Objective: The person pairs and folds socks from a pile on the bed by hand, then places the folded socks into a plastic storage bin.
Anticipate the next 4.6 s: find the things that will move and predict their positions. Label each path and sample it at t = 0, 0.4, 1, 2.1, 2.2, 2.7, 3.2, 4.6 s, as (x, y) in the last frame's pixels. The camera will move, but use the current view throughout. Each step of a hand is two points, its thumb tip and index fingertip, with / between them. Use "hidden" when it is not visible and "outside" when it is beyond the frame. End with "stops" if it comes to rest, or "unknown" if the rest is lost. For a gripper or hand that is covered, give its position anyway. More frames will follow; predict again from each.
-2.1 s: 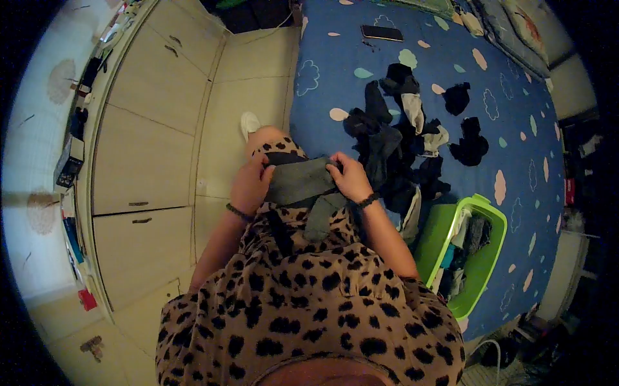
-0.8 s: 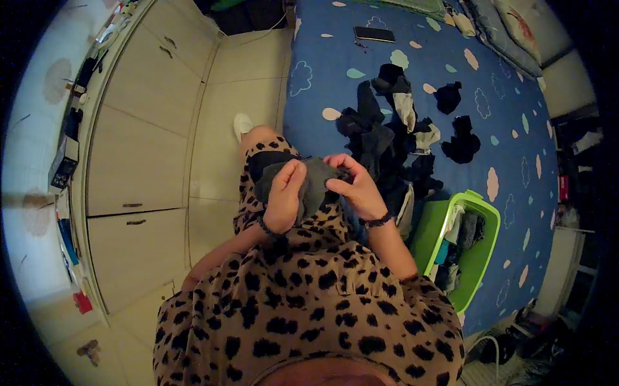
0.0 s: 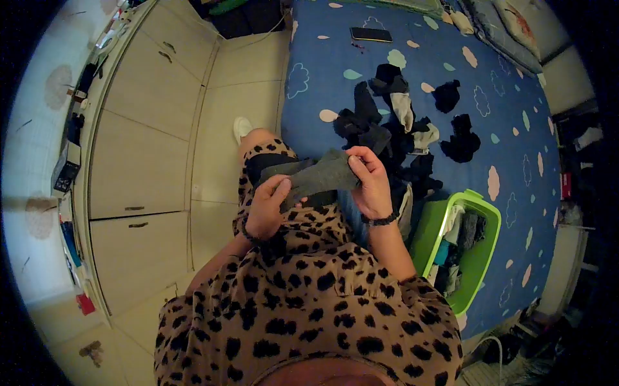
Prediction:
gray sock: (322, 176) (305, 191) (297, 221) (281, 185) (282, 189) (282, 207) (288, 229) (289, 212)
left hand: (291, 183)/(300, 186) (267, 181)/(278, 181) (277, 229)/(274, 216) (265, 182)/(272, 167) (261, 181)/(267, 165) (244, 197)/(250, 186) (270, 237)/(268, 228) (267, 227)/(269, 215)
right hand: (349, 161)/(349, 153) (337, 180)/(329, 161) (312, 206)/(308, 201) (293, 204)/(292, 186) (288, 208)/(284, 190) (305, 211)/(303, 204) (286, 223)/(288, 219) (291, 197)/(291, 200)

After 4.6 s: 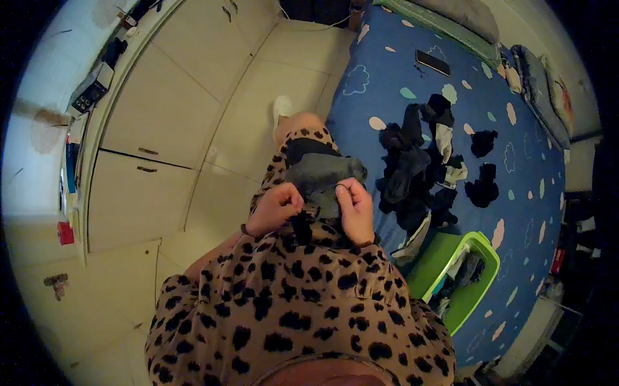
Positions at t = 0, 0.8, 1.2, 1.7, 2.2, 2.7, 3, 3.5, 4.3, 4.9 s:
gray sock: (325, 170) (325, 170) (325, 170) (325, 170) (325, 170) (327, 170) (327, 167) (350, 171) stops
gray sock: (322, 203) (307, 210) (315, 196) (322, 196) (323, 193) (326, 180) (324, 175) (348, 176) stops
left hand: (296, 211)/(301, 200) (298, 216)/(307, 180) (278, 182)/(286, 174) (276, 203)/(292, 188) (280, 202)/(286, 193) (291, 181)/(295, 181) (293, 174)/(293, 167) (338, 189)/(352, 178) (342, 195)/(361, 181) (350, 169)/(360, 142)
right hand: (337, 188)/(334, 191) (313, 198)/(314, 203) (340, 207)/(344, 196) (361, 204)/(362, 186) (358, 207)/(360, 196) (359, 170)/(362, 166) (354, 168)/(362, 163) (364, 166)/(366, 166) (363, 162)/(366, 168) (362, 168)/(372, 161)

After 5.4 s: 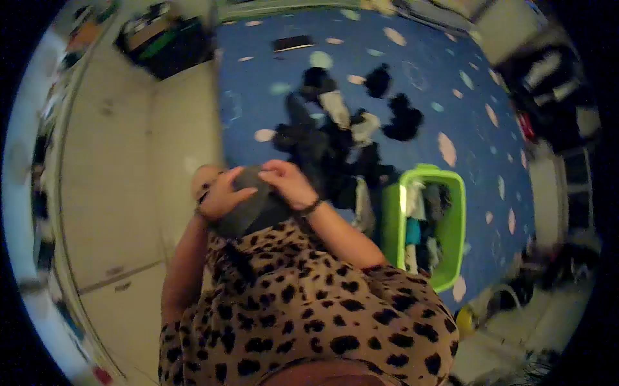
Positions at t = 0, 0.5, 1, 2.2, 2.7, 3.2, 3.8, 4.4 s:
gray sock: (248, 198) (245, 208) (239, 202) (261, 205) (388, 219) hidden hidden (416, 264)
gray sock: (248, 198) (248, 208) (241, 203) (262, 206) (387, 219) hidden hidden (416, 264)
white ankle sock: (363, 206) (363, 206) (363, 206) (363, 206) (363, 206) (363, 206) (363, 206) (309, 197)
left hand: (252, 190)/(250, 176) (244, 202)/(236, 190) (239, 204)/(229, 196) (255, 215)/(247, 201) (330, 233)/(339, 221) (289, 192)/(291, 190) (284, 193)/(285, 191) (294, 183)/(307, 182)
right hand: (260, 176)/(261, 173) (248, 185)/(246, 182) (250, 213)/(247, 194) (263, 233)/(264, 208) (384, 232)/(396, 204) (391, 265)/(397, 258) (391, 233)/(394, 226) (327, 194)/(322, 188)

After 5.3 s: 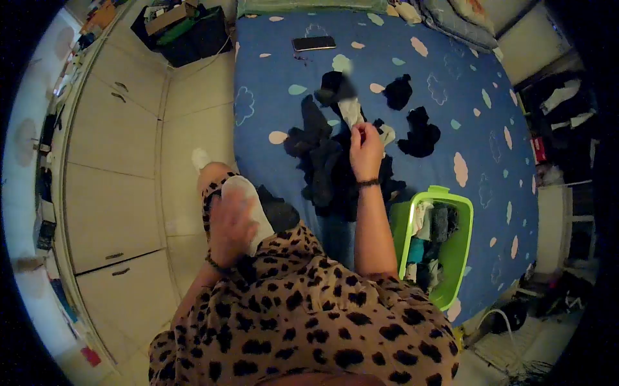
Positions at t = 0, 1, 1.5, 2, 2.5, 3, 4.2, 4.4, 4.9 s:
white ankle sock: (247, 210) (236, 235) (236, 235) (236, 235) (236, 235) hidden (236, 235) (234, 235) (225, 220)
white ankle sock: (351, 113) (257, 182) (255, 194) (239, 181) (251, 200) (249, 206) (251, 209) (249, 209) (244, 204)
left hand: (249, 219)/(245, 194) (210, 193)/(213, 179) (222, 215)/(225, 212) (203, 203)/(203, 194) (244, 253)/(245, 244) (254, 250)/(252, 245) (230, 244)/(229, 232) (230, 243)/(231, 225) (244, 254)/(245, 241)
right hand: (353, 130)/(356, 129) (266, 173)/(262, 173) (261, 179)/(263, 181) (242, 156)/(247, 155) (243, 168)/(239, 166) (234, 179)/(236, 178) (245, 205)/(249, 197) (251, 218)/(247, 204) (266, 228)/(252, 225)

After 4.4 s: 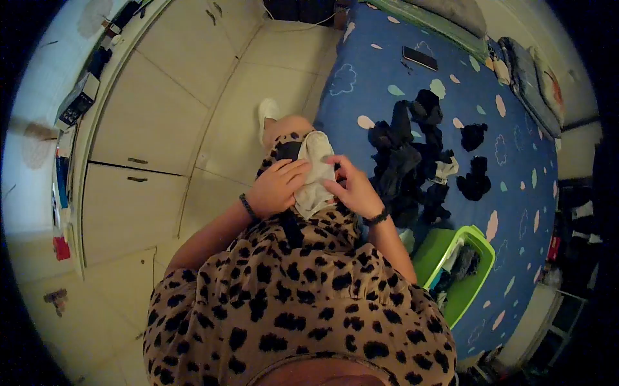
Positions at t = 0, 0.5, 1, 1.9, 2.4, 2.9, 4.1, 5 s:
white ankle sock: (313, 188) (315, 170) (313, 171) (323, 183) (322, 185) (314, 171) (324, 164) (324, 179)
white ankle sock: (315, 174) (315, 167) (314, 168) (320, 177) (321, 178) (313, 166) (322, 157) (321, 173)
left hand: (293, 196)/(304, 179) (304, 211)/(314, 200) (301, 185)/(301, 182) (324, 197)/(325, 172) unknown
right hand: (329, 180)/(331, 167) (340, 196)/(332, 187) (318, 202)/(323, 186) (318, 136)/(319, 134) (314, 141)/(315, 134) (312, 137)/(309, 133) (312, 115)/(317, 114) (311, 129)/(319, 129)

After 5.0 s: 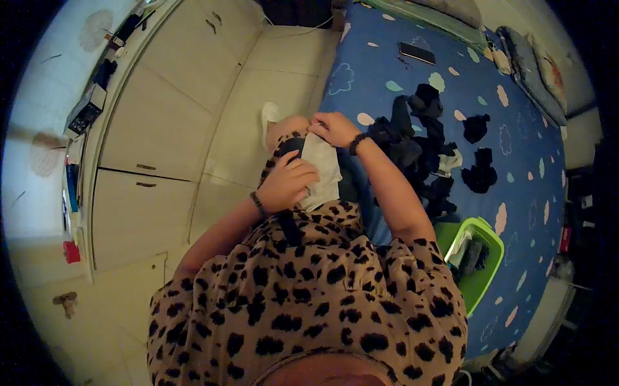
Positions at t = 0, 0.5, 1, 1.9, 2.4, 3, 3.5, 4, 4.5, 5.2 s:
white ankle sock: (322, 174) (319, 175) (320, 170) (316, 183) (319, 190) (315, 204) (320, 206) (325, 208) (463, 288) (442, 302)
white ankle sock: (321, 169) (319, 172) (320, 166) (316, 180) (319, 187) (315, 202) (320, 205) (325, 208) (463, 288) (442, 302)
left hand: (307, 186)/(316, 178) (305, 212)/(304, 206) (311, 195)/(322, 182) (310, 161)/(310, 155) (313, 170)/(311, 164) (309, 195)/(306, 187) (308, 220)/(303, 210) (325, 213)/(326, 205) (346, 179)/(352, 174) (347, 180)/(351, 175)
right hand: (310, 128)/(317, 127) (309, 135)/(315, 133) (320, 142)/(326, 138) (327, 156)/(330, 148) (332, 164)/(333, 157) (321, 191)/(325, 186) (315, 218)/(312, 206) (345, 223)/(347, 213) (457, 293)/(458, 290) (445, 296)/(449, 300)

